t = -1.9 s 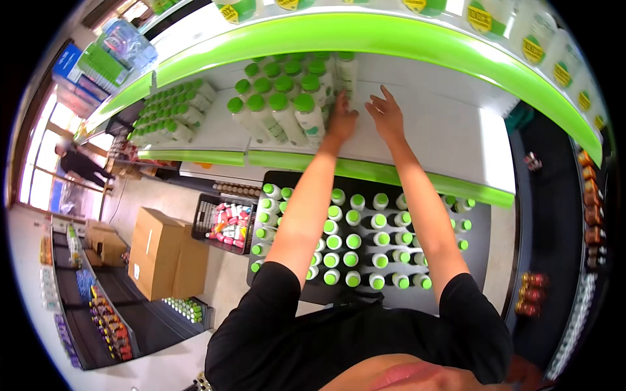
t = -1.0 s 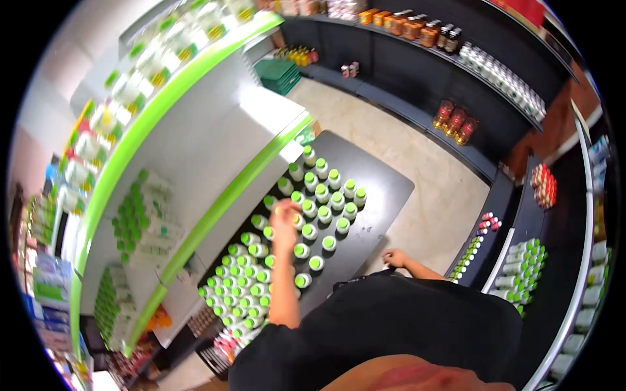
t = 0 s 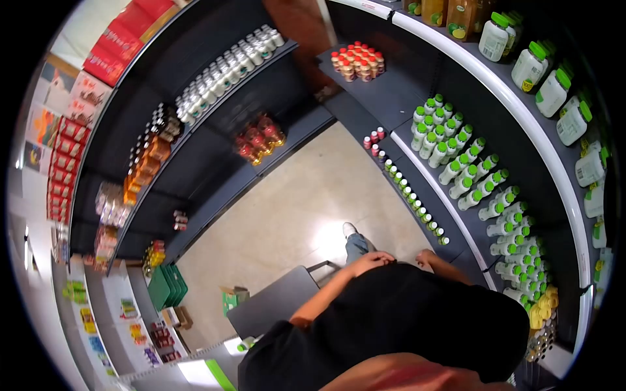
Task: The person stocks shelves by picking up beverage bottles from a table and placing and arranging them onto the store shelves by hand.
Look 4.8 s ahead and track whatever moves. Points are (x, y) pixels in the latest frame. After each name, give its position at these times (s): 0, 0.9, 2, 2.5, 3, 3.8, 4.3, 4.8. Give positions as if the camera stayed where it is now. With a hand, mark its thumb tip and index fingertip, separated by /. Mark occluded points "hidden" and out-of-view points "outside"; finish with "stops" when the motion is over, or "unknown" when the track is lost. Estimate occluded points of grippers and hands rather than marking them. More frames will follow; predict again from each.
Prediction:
white bottle with green cap: (419, 137) (419, 137) (413, 138) (399, 176) (382, 262) (401, 381) outside outside
left hand: (384, 262)/(390, 254) (370, 156)/(375, 154) (408, 129)/(418, 131) (397, 169)/(404, 173) (383, 254)/(385, 273) (408, 366)/(405, 378) outside outside
right hand: (415, 260)/(415, 262) (400, 159)/(404, 155) (405, 126)/(419, 132) (392, 166)/(404, 173) (368, 257)/(386, 272) outside outside outside

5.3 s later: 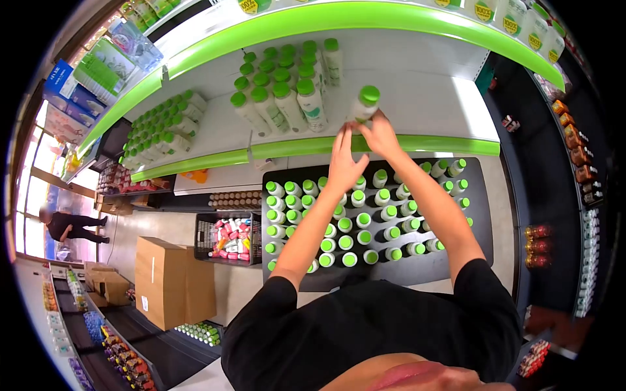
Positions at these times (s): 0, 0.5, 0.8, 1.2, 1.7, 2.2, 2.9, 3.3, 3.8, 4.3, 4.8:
white bottle with green cap: (364, 108) (339, 70) (337, 71) (334, 71) (333, 80) (333, 80) hidden hidden hidden hidden hidden
left hand: (365, 156)/(348, 125) (358, 116)/(337, 92) (358, 113)/(346, 100) (357, 112)/(349, 103) (360, 114)/(353, 107) (456, 287)/(458, 284) (461, 365)/(459, 366) (494, 367)/(490, 370) (512, 361)/(507, 363) (530, 359)/(527, 361) (529, 366)/(525, 368)
right hand: (355, 123)/(363, 108) (338, 90)/(346, 77) (335, 90)/(346, 74) (339, 94)/(345, 80) (420, 274)/(422, 270) (424, 329)/(419, 332) (416, 354)/(415, 351) (437, 356)/(434, 355) (496, 367)/(497, 368) (505, 382)/(501, 388) (503, 379)/(501, 383)

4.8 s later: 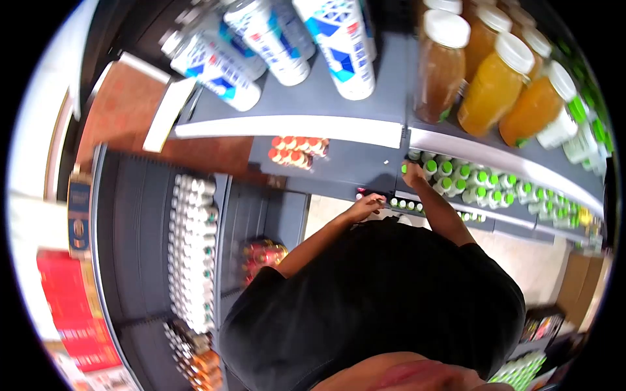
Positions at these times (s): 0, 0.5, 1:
white bottle with green cap: (407, 171) (401, 182) (418, 210)
left hand: (381, 205)/(386, 200) (400, 191)/(408, 172) (411, 217)/(426, 206)
right hand: (403, 172)/(403, 162) (401, 183)/(408, 173) (426, 213)/(430, 212)

